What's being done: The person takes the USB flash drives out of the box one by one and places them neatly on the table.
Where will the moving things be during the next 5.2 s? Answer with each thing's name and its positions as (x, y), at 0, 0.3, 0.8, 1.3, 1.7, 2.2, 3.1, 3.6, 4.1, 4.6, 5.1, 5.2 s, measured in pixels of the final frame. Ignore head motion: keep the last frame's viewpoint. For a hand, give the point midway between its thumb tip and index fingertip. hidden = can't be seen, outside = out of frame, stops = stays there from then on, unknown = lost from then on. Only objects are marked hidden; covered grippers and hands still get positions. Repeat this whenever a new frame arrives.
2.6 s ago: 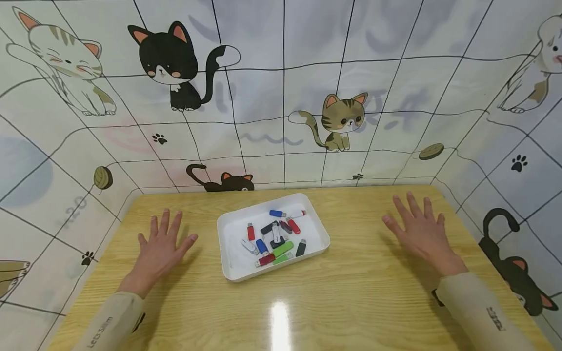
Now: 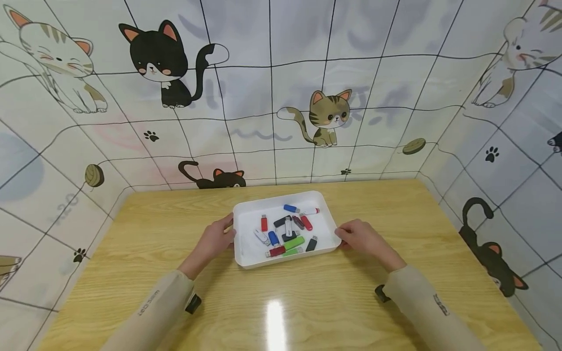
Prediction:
dark red and metal swivel USB drive: (298, 222) (298, 222) (298, 222) (298, 222) (298, 222) (307, 218) (310, 218) (325, 216) (341, 211) (361, 206) (368, 209) (367, 210)
left hand: (237, 222) (245, 221) stops
right hand: (339, 237) (347, 240) (349, 240) (335, 212) (313, 223) (311, 226) (314, 226) (327, 223) (343, 217) (364, 212) (374, 215) (373, 216)

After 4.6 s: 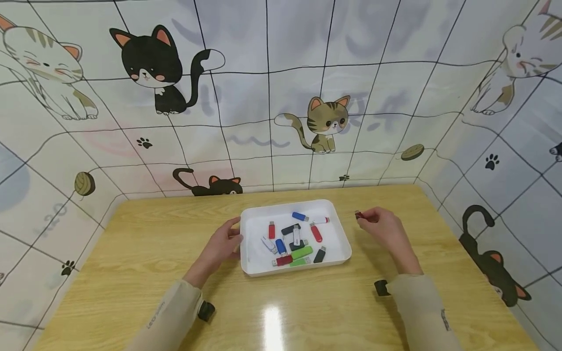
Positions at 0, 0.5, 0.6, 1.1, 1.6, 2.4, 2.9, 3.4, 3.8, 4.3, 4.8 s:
dark red and metal swivel USB drive: (361, 215) (368, 218) (368, 220) (365, 226) (363, 231) (364, 231) stops
right hand: (364, 220) (373, 222) (373, 224) (371, 229) (369, 234) (369, 236) (371, 227) (361, 211) (342, 216) (321, 222) (318, 230)

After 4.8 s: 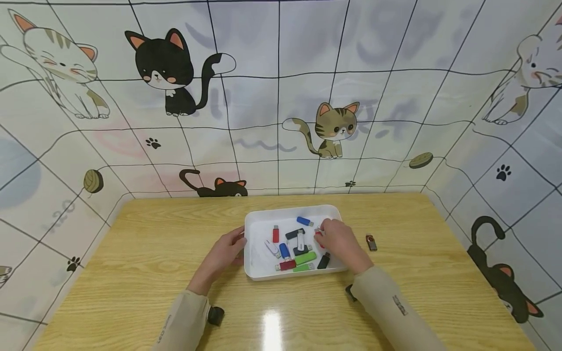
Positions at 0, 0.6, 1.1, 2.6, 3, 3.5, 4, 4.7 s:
bright red USB drive: (319, 235) (319, 235) (322, 231) (360, 222) (371, 222) (380, 228) (382, 236) (381, 240)
right hand: (323, 236) (324, 239) (326, 237) (363, 222) (374, 221) (383, 226) (386, 235) (384, 240)

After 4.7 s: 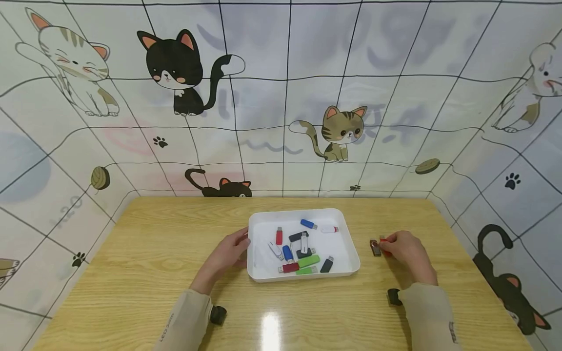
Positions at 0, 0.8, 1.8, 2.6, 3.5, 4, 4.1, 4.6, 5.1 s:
black USB drive: (328, 264) (328, 264) (328, 264) (328, 264) (328, 248) (327, 248) (327, 248) (336, 241) (354, 231)
right hand: (388, 246) (394, 232) (351, 229) (335, 257) (332, 250) (333, 254) (333, 254) (339, 244) (358, 235)

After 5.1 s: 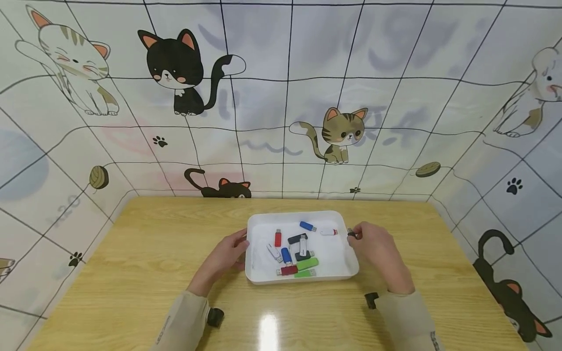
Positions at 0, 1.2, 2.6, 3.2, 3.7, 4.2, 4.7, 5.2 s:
black USB drive: (354, 234) (393, 236) (394, 249) stops
right hand: (357, 237) (397, 234) (398, 246) (399, 248) (398, 248) (404, 234) (401, 225) (391, 225)

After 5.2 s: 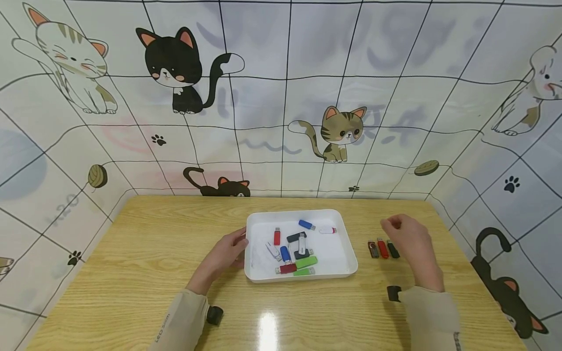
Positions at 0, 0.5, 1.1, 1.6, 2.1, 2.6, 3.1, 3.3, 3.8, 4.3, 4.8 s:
white and silver USB drive: (302, 244) (302, 244) (302, 244) (302, 244) (301, 240) (302, 239) (306, 238) (309, 237) (318, 233) (334, 230) (361, 227)
right hand: (390, 223) (381, 223) (341, 229) (313, 237) (303, 242) (305, 243) (308, 240) (311, 238) (322, 234) (337, 231) (362, 226)

